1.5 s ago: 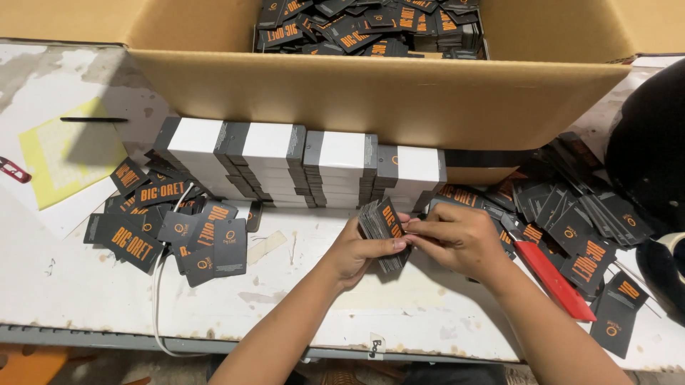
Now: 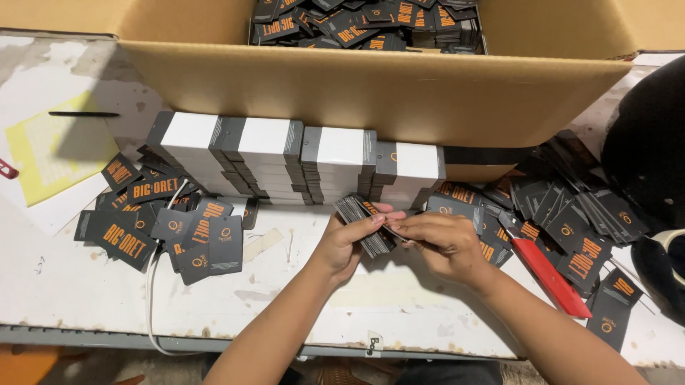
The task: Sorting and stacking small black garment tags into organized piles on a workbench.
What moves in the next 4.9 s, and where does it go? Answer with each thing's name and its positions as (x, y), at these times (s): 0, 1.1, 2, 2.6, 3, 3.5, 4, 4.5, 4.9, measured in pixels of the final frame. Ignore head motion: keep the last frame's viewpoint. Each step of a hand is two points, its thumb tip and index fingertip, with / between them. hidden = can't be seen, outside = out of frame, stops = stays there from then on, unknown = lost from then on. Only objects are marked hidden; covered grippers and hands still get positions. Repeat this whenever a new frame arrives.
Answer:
stack of black garment tags: (366, 225) (387, 244) (389, 247) (389, 255) (386, 243) (383, 239) (382, 241) (378, 227) (378, 231)
black tag with orange print: hidden hidden hidden hidden hidden (484, 202) (479, 203) (392, 214) hidden
left hand: (386, 217)/(393, 209) (410, 258)/(413, 237) (416, 265)/(416, 233) (410, 257)/(415, 238) (415, 253)/(417, 236) (409, 250)/(414, 231) (406, 253)/(415, 227) (408, 234)/(400, 214) (412, 243)/(403, 217)
right hand: (397, 238)/(391, 234) (390, 297)/(405, 233) (381, 285)/(388, 195) (377, 289)/(374, 219) (434, 234)/(440, 216) (464, 213)/(468, 191) (463, 222)/(471, 191) (401, 229)/(399, 218) (390, 264)/(387, 242)

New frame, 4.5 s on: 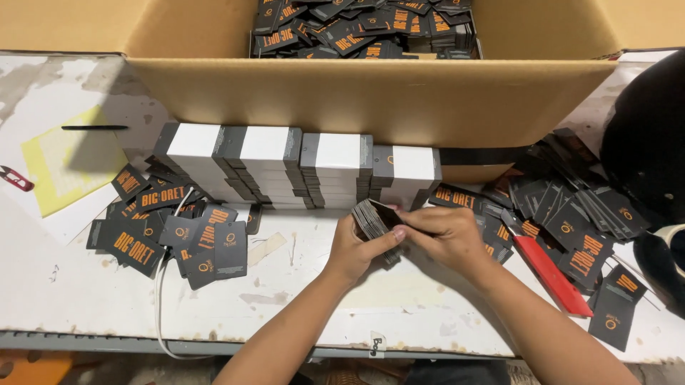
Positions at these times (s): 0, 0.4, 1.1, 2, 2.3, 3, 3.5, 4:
stack of black garment tags: (377, 228) (376, 232) (392, 251) (363, 272) (354, 274) (347, 275) (347, 273) (363, 269)
left hand: (406, 235)/(397, 215) (409, 243)/(401, 218) (420, 254)/(420, 235) (361, 276)/(363, 262) (363, 278)/(361, 259) (349, 272)/(357, 255) (349, 271)/(349, 256) (365, 273)/(363, 261)
right hand: (399, 230)/(396, 219) (388, 263)/(385, 242) (385, 292)/(386, 194) (372, 269)/(372, 256) (371, 271)/(373, 262) (393, 238)/(396, 232) (393, 237)/(396, 231) (379, 260)/(378, 257)

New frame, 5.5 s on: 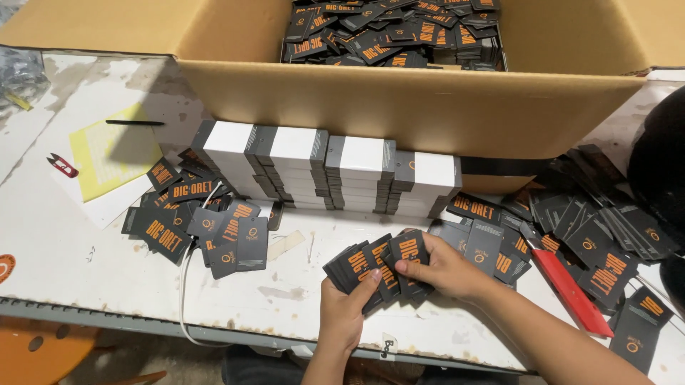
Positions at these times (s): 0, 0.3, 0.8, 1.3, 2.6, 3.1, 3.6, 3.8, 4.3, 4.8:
stack of black garment tags: (375, 269) (363, 271) (362, 269) (356, 268) (384, 260) (424, 246) (418, 248) (412, 252) (413, 246) (402, 258)
left hand: (379, 271)/(376, 263) (362, 271)/(363, 258) (361, 269)/(361, 258) (356, 267)/(356, 247) (367, 270)/(353, 269) (367, 267)/(369, 260) (342, 265)/(361, 255) (339, 279)/(354, 254) (344, 268)/(340, 246) (364, 267)/(356, 258)
right hand: (397, 266)/(392, 257) (415, 236)/(412, 229) (419, 235)/(414, 228) (417, 236)/(413, 231) (414, 250)/(396, 223) (422, 240)/(413, 232) (420, 245)/(410, 240) (416, 253)/(409, 243) (419, 241)/(411, 235) (409, 254)/(402, 242)

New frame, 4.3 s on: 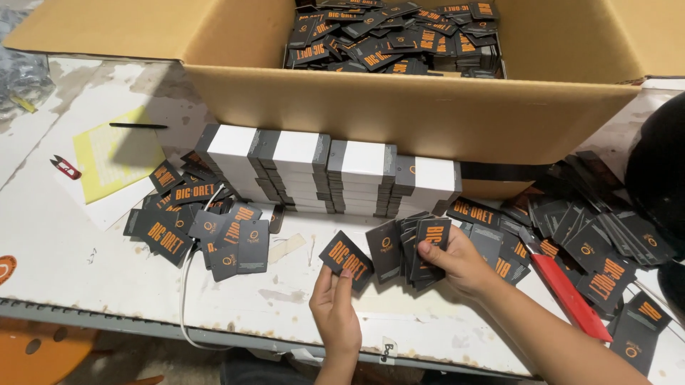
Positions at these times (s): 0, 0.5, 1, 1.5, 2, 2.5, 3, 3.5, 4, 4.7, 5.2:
stack of black garment tags: (415, 249) (404, 261) (395, 269) (388, 268) (398, 284) (405, 283) (411, 288) (407, 294) (409, 302) (408, 303) (414, 305)
left hand: (346, 270)/(342, 248) (366, 270)/(358, 261) (369, 269)/(381, 267) (363, 279)/(371, 251) (372, 271)/(379, 252) (372, 260)/(381, 253) (375, 270)/(376, 244) (378, 264)/(389, 255) (389, 323)/(403, 294) (380, 292)/(385, 280) (390, 302)/(403, 292)
right hand: (421, 245)/(413, 239) (411, 257)/(404, 245) (401, 276)/(388, 268) (383, 287)/(378, 250) (387, 321)/(387, 251) (438, 258)/(408, 253) (429, 287)/(423, 253) (419, 304)/(411, 284) (430, 313)/(414, 292) (424, 310)/(417, 270) (416, 317)/(416, 282)

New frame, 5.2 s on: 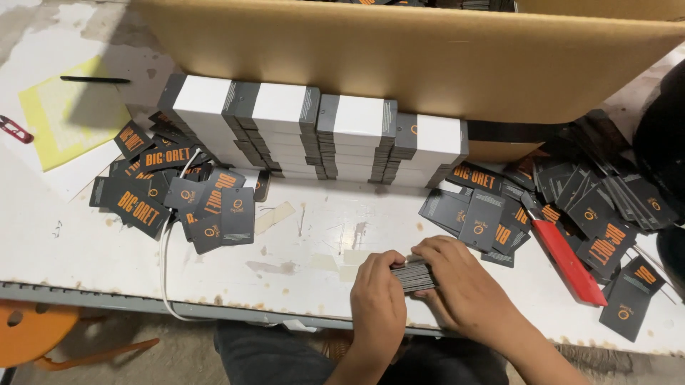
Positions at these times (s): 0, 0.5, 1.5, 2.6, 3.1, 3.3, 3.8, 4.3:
stack of black garment tags: (413, 276) (408, 276) (417, 283) (401, 321) (406, 323) (404, 329) (380, 309) (366, 311)
left hand: (387, 273)/(401, 262) (372, 287)/(390, 263) (385, 284)/(397, 269) (421, 313)/(417, 294) (431, 337)/(427, 319) (429, 343)/(420, 286) (381, 307)/(385, 291) (365, 308)/(362, 293)
right hand: (416, 289)/(415, 252) (420, 281)/(418, 261) (432, 276)/(428, 261) (384, 366)/(408, 253) (399, 369)/(407, 254) (402, 363)/(399, 278) (427, 285)/(440, 266) (422, 288)/(421, 272)

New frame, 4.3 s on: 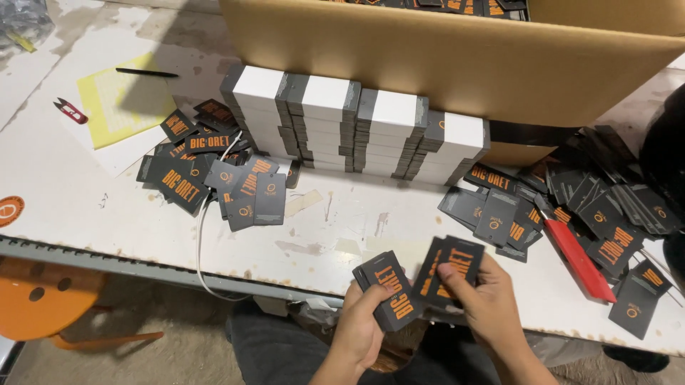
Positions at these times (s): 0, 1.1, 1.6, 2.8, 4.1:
stack of black garment tags: (390, 289) (388, 279) (385, 280) (408, 283) (416, 286)
left hand: (389, 285)/(385, 274) (392, 277)/(386, 268) (393, 279)/(394, 268) (398, 276)/(405, 267) (396, 274)/(371, 284)
right hand: (444, 269)/(442, 256) (454, 270)/(451, 255) (447, 273)/(438, 262) (437, 278)/(429, 261) (453, 284)/(440, 258)

